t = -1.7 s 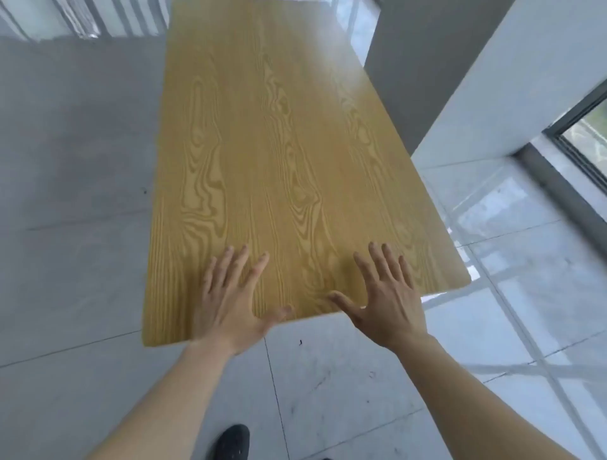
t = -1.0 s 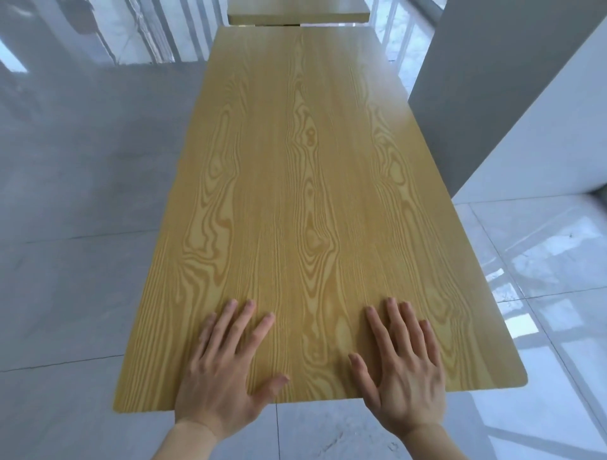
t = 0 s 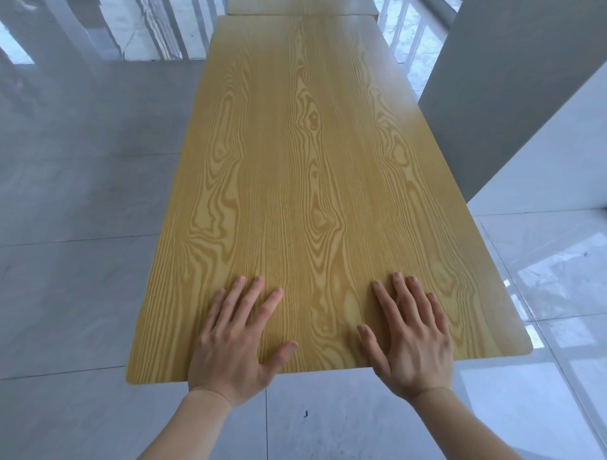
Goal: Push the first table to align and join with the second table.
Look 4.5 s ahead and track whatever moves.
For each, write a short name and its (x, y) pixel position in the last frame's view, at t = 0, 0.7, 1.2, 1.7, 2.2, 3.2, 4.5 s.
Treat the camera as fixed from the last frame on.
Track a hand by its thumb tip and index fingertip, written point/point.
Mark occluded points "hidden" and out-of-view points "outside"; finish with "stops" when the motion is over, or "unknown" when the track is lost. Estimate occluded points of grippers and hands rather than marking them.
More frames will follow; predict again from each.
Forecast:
light wood-grain rectangular table: (309, 147) (308, 146) (314, 147) (323, 146) (365, 156) (365, 156) hidden
left hand: (291, 341)/(276, 293) (304, 331)/(286, 286) (303, 330)/(285, 286) (310, 326)/(293, 280) (156, 215)/(165, 180) outside outside
right hand: (366, 322)/(382, 285) (376, 317)/(390, 280) (377, 316)/(390, 279) (382, 311)/(394, 275) (228, 217)/(272, 178) outside outside

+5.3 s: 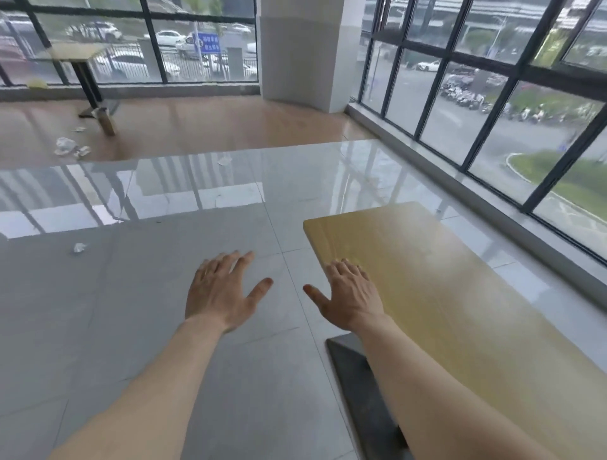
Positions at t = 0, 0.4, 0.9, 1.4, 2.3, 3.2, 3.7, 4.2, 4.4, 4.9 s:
light wood-grain rectangular table: (465, 322) (465, 322) (465, 322) (465, 322) (465, 322) (452, 343) (495, 402) (525, 448) (528, 455) outside
left hand: (267, 276)/(250, 250) (260, 177)/(255, 167) (300, 134)/(303, 131) (383, 140)/(396, 144) (381, 196)/(395, 210) (384, 219)/(400, 228) (400, 239)/(417, 249) (412, 249)/(430, 261) (411, 249)/(429, 261) (406, 243)/(425, 260)
right hand: (307, 283)/(326, 261) (288, 189)/(305, 182) (314, 152)/(331, 154) (389, 166)/(406, 177) (364, 197)/(358, 221) (360, 225)/(357, 241) (374, 247)/(373, 265) (386, 258)/(385, 278) (385, 258)/(384, 279) (386, 248)/(383, 273)

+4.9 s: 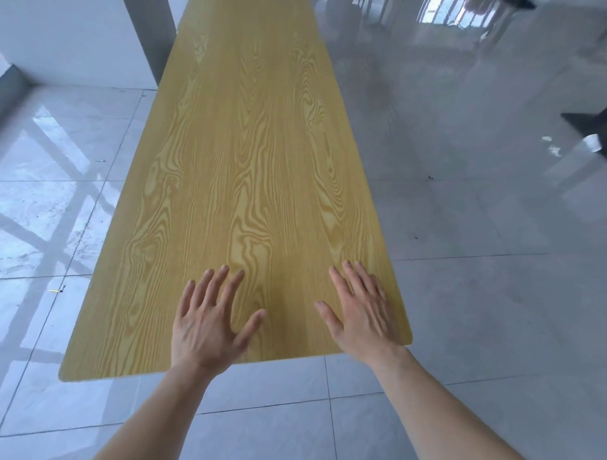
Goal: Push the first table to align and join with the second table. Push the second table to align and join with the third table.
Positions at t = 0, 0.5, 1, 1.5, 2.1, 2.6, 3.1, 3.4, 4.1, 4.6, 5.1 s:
light wood-grain rectangular table: (245, 147) (245, 147) (245, 147) (245, 147) (245, 147) (245, 147) (245, 147) (245, 147) (271, 98) (267, 85) (268, 65)
left hand: (260, 310)/(240, 273) (434, 162)/(394, 140) (453, 69)/(415, 64) (384, 3)/(356, 4) outside/(266, 5) (217, 33)/(195, 48) (221, 55)/(200, 65) (252, 56)/(231, 63) (322, 67)/(305, 72) (311, 70)/(294, 74) (290, 56)/(273, 66)
right hand: (319, 298)/(335, 265) (490, 154)/(462, 148) (502, 60)/(468, 74) outside outside (224, 23)/(209, 25) (223, 44)/(208, 43) (251, 46)/(235, 46) (321, 58)/(304, 56) (305, 59)/(290, 56) (281, 42)/(268, 46)

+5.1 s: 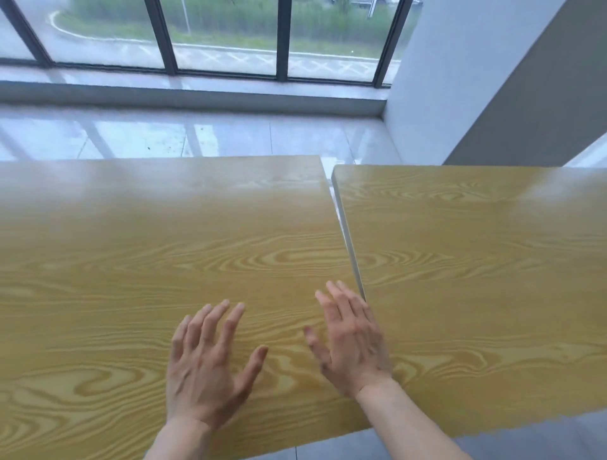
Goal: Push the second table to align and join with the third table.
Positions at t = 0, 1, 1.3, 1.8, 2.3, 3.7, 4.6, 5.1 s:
light wood-grain rectangular table: (123, 294) (204, 239) (200, 240) (203, 240) (199, 246) (164, 282) (164, 282) (158, 277)
left hand: (261, 350)/(239, 312) (239, 156)/(225, 167) (241, 158)/(223, 170) (252, 159)/(234, 171) (253, 161)/(234, 171) (279, 246)/(267, 221) (327, 369)/(312, 325) (269, 396)/(254, 346)
right hand: (308, 321)/(321, 296) (265, 154)/(282, 169) (267, 156)/(284, 169) (278, 159)/(293, 172) (276, 163)/(293, 171) (306, 238)/(319, 213) (365, 343)/(376, 308) (296, 399)/(312, 343)

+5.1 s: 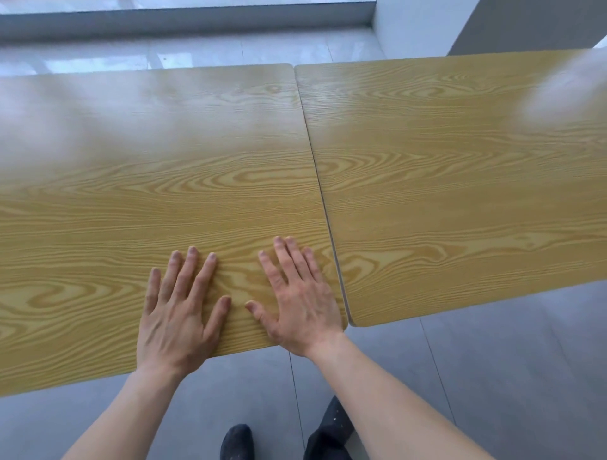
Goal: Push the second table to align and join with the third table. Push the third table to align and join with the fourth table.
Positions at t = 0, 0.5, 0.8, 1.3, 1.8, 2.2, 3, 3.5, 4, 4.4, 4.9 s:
light wood-grain rectangular table: (119, 209) (128, 206) (126, 205) (125, 212) (125, 212) (175, 176) (173, 111) (173, 111) hidden hidden hidden
left hand: (224, 298)/(207, 257) (235, 295)/(213, 252) (236, 298)/(214, 253) (239, 264)/(221, 231) (231, 78)/(215, 56) (233, 77)/(220, 68) (267, 70)/(256, 55) outside outside outside outside
right hand: (251, 299)/(267, 250) (261, 290)/(271, 243) (266, 290)/(274, 243) (281, 253)/(294, 213) (253, 85)/(267, 60) (247, 79)/(259, 63) (294, 73)/(311, 50) outside outside outside outside

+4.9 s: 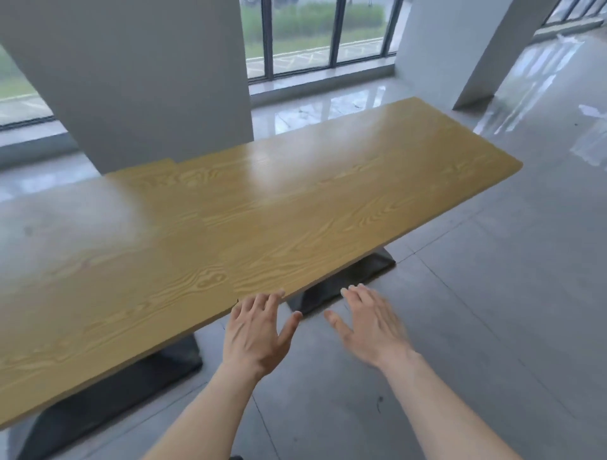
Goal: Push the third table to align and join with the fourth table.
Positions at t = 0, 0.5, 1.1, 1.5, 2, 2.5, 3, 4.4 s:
light wood-grain rectangular table: (346, 185) (346, 185) (314, 193) (311, 191) (318, 181) (314, 150) (288, 164) (278, 174)
left hand: (296, 310)/(282, 288) (288, 274)/(269, 262) (281, 267)/(265, 254) (276, 259)/(261, 246) (276, 255)/(259, 245) (235, 162)/(220, 154) (217, 143)/(205, 136) (212, 149)/(200, 159)
right hand: (327, 307)/(345, 282) (296, 265)/(305, 250) (294, 256)/(301, 237) (288, 249)/(297, 230) (288, 240)/(294, 227) (263, 155)/(272, 148) (237, 135)/(246, 129) (225, 143)/(242, 147)

